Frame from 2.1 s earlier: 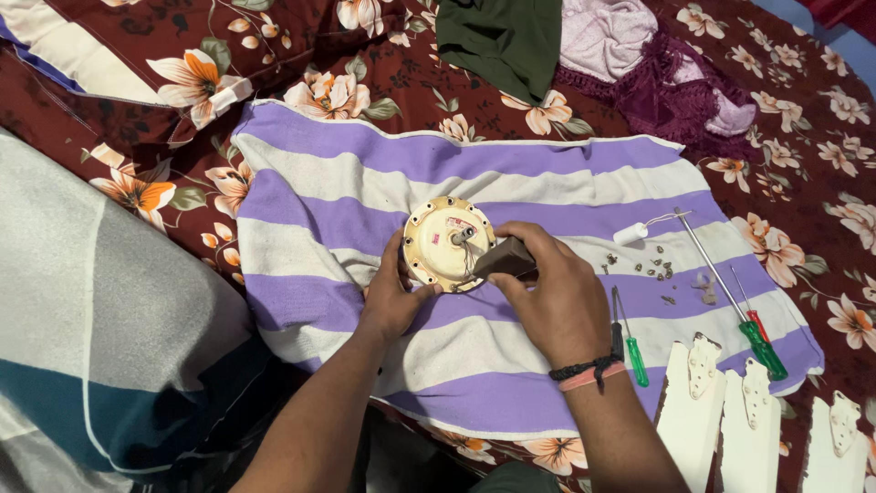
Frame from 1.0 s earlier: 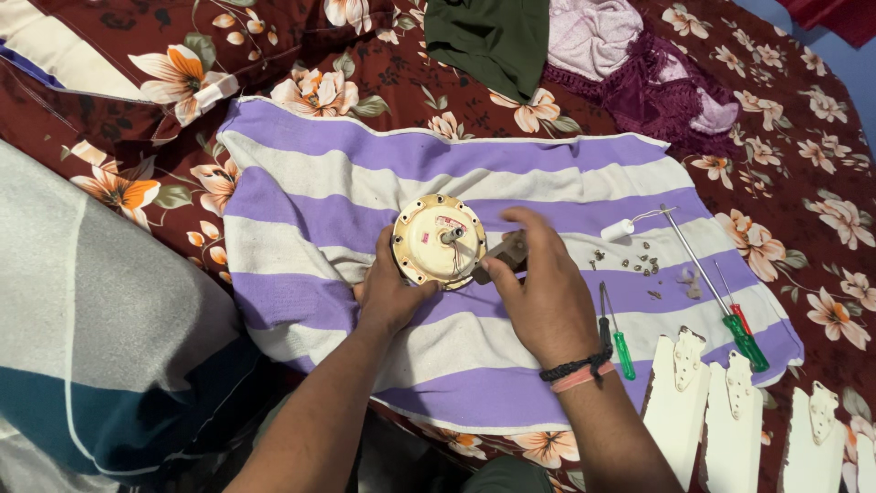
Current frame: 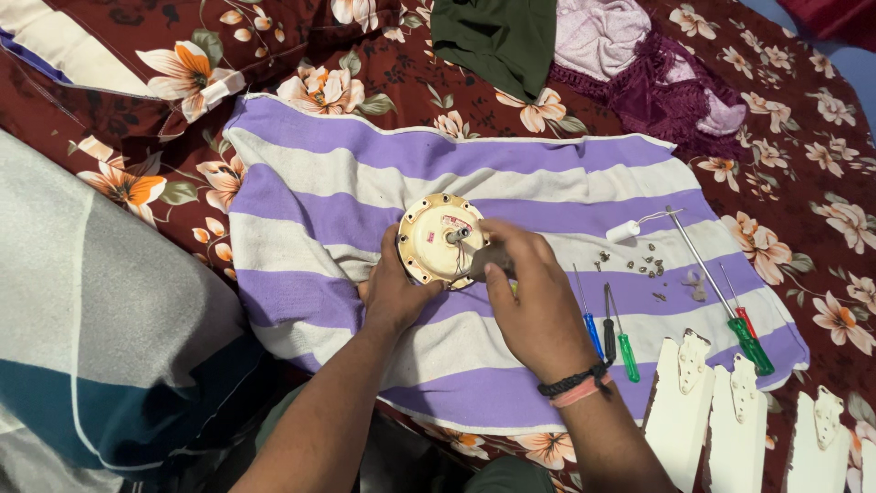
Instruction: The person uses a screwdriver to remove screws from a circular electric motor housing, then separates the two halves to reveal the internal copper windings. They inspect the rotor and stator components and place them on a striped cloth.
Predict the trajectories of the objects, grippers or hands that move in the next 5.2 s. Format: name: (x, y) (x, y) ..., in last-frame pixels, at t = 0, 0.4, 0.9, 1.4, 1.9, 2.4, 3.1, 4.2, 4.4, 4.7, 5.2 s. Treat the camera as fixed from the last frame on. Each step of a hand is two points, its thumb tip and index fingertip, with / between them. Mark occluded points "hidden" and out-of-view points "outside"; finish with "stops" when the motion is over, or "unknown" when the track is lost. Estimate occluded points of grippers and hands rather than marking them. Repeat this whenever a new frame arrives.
left hand: (441, 288)/(391, 226) (438, 286)/(394, 223) (440, 287)/(392, 223) (437, 289)/(394, 224) (439, 290)/(396, 225) (438, 291)/(394, 225) (435, 290)/(395, 224) (415, 359)/(421, 280) stops
right hand: (489, 269)/(485, 223) (494, 280)/(489, 225) (480, 271)/(482, 229) (499, 264)/(513, 223) (495, 278)/(492, 237) (505, 262)/(521, 220) (516, 273)/(499, 238) (509, 261)/(505, 229) (508, 255)/(506, 222) (510, 256)/(509, 231) (517, 268)/(514, 230)

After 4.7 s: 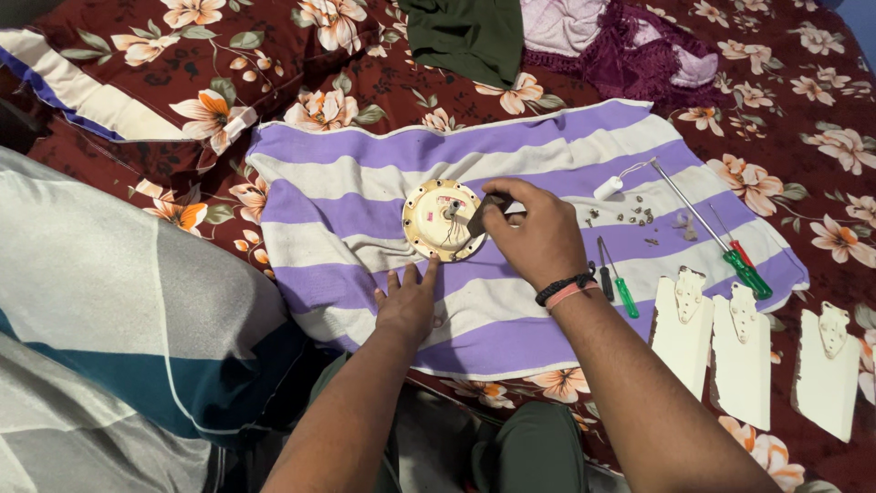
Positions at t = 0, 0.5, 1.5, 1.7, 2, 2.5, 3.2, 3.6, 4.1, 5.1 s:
screwdriver with flat brown handle: (486, 215) (492, 218) (488, 225) (489, 229) (484, 228) (470, 223) (480, 233) (465, 233) (479, 241) (485, 276)
right hand: (491, 207)/(487, 187) (501, 218)/(494, 188) (510, 216)/(485, 202) (510, 221)/(486, 206) (484, 225)/(479, 210) (482, 234)/(473, 210) (493, 233)/(493, 194) (487, 247)/(464, 214) (490, 244)/(487, 213) (499, 293)/(500, 278)

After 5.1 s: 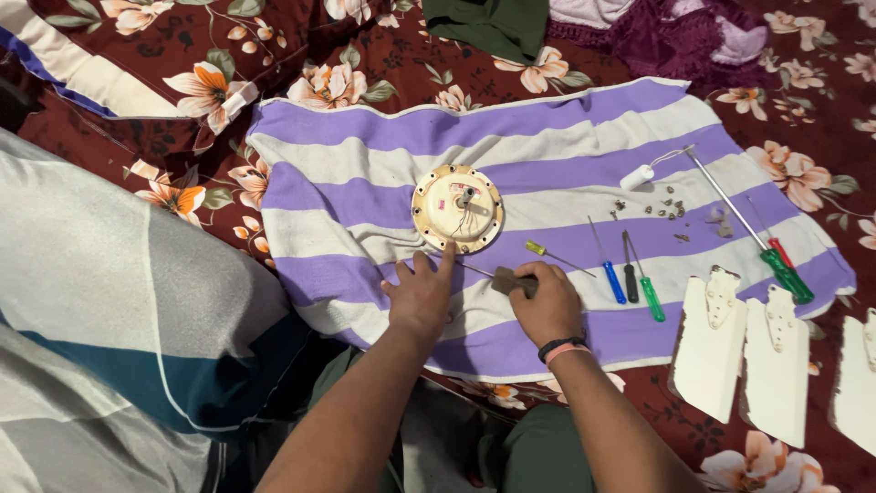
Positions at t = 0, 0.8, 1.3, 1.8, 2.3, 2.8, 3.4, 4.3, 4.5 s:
screwdriver with flat brown handle: (506, 281) (540, 276) stops
small metal screw: hidden (464, 246) (466, 249) (466, 248) (468, 252) (484, 248) (523, 235) (625, 218) (620, 218)
left hand: (443, 316)/(449, 245) (440, 293)/(450, 248) (440, 296)/(451, 248) (438, 300)/(450, 248) (438, 303)/(452, 246) (438, 296)/(451, 248) (438, 309)/(462, 248) (454, 326)/(472, 248) (453, 327)/(472, 250)
right hand: (519, 289)/(521, 273) (464, 254)/(470, 254) (465, 259)/(474, 251) (466, 257)/(475, 248) (468, 257)/(473, 256) (480, 252)/(487, 244) (519, 241)/(524, 233) (629, 222)/(632, 220) (623, 231)/(628, 228)

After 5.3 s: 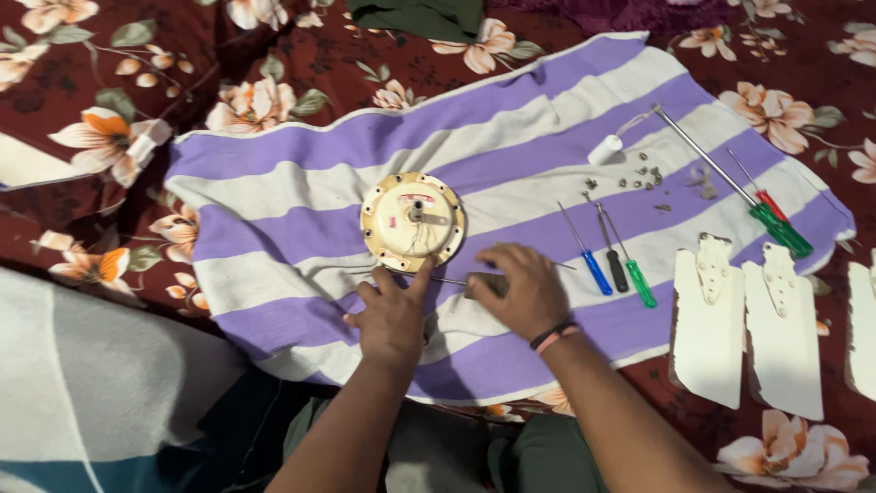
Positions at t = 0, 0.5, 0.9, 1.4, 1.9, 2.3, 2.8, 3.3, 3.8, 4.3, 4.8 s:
cream circular motor housing: (412, 222) (412, 222) (412, 222) (424, 215) (421, 222) (419, 241) (415, 252) (412, 251) (410, 254) (412, 251) (409, 244)
screwdriver with flat brown handle: (480, 285) (478, 287) (494, 291) (502, 298) (499, 294) (510, 307) (506, 322) (510, 317) (511, 316) (510, 312) (506, 306)
left hand: (408, 319)/(428, 257) (415, 336)/(419, 258) (425, 335)/(398, 264) (397, 248)/(399, 252) (405, 257)/(388, 262) (418, 275)/(398, 283) (418, 291)/(407, 297) (404, 288)/(399, 289) (391, 288)/(386, 293) (376, 281)/(382, 291) (382, 281)/(383, 287)
right hand: (475, 280)/(482, 258) (467, 299)/(479, 270) (479, 299)/(495, 273) (489, 302)/(504, 276) (487, 298)/(504, 276) (498, 315)/(515, 283) (499, 329)/(512, 298) (502, 326)/(516, 296) (503, 325)/(515, 298) (502, 322)/(516, 295) (500, 318)/(515, 290)

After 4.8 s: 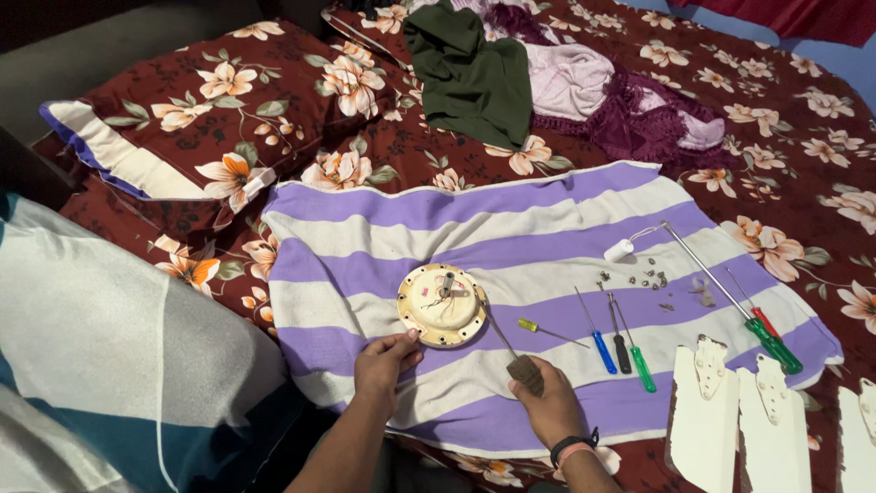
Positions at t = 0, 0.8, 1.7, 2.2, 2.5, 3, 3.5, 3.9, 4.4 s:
cream circular motor housing: (442, 304) (444, 304) (455, 298) (466, 299) (461, 307) (454, 320) stops
screwdriver with flat brown handle: (521, 368) (523, 370) (521, 370) (531, 365) (532, 367) (539, 354) (545, 357) (510, 346) (530, 378)
left hand: (413, 334)/(412, 340) (414, 328)/(408, 328) (463, 329)/(430, 261) (475, 309)/(436, 277) (468, 319)/(443, 288) (458, 354)/(447, 295) (452, 354)/(436, 294) (454, 362)/(429, 292) (456, 367)/(433, 291)
right hand: (512, 383)/(528, 361) (514, 385)/(527, 363) (513, 384)/(528, 363) (518, 376)/(532, 359) (520, 378)/(534, 359) (534, 366)/(540, 342) (540, 372)/(546, 352) (522, 354)/(520, 354) (528, 392)/(525, 366)

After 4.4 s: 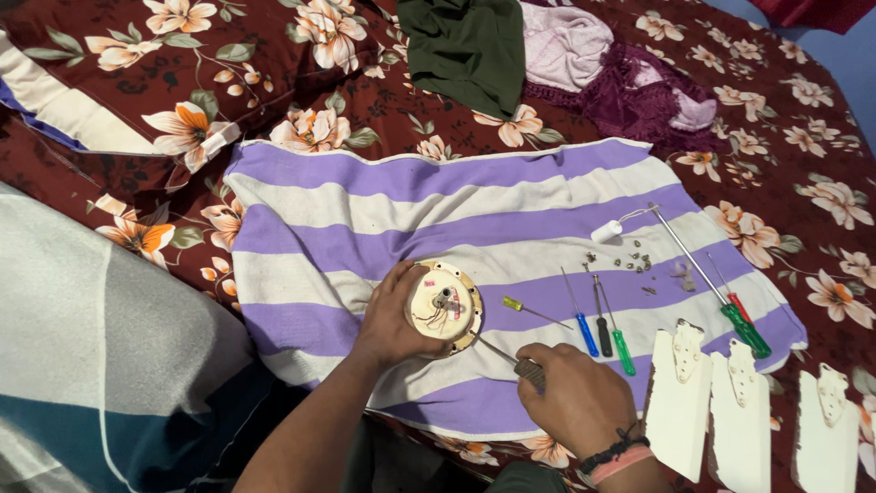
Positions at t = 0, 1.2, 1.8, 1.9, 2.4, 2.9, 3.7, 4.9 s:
cream circular motor housing: (441, 308) (443, 305) (430, 309) (432, 304) (430, 275) (427, 280) (428, 267) (418, 274)
screwdriver with flat brown handle: (526, 368) (514, 353) (494, 337) (498, 333) (485, 336) (482, 340) (475, 350) (450, 338)
left hand: (444, 350)/(422, 267) (448, 351)/(434, 255) (452, 336)/(408, 267) (453, 333)/(409, 264) (453, 313)/(394, 258) (438, 290)/(361, 255) (425, 290)/(411, 313) (432, 309)/(417, 319)
right hand: (524, 384)/(520, 355) (508, 358)/(509, 357) (491, 339)/(494, 349) (493, 334)/(494, 342) (471, 342)/(488, 322) (469, 344)/(487, 324) (463, 357)/(481, 334) (459, 320)/(442, 324)

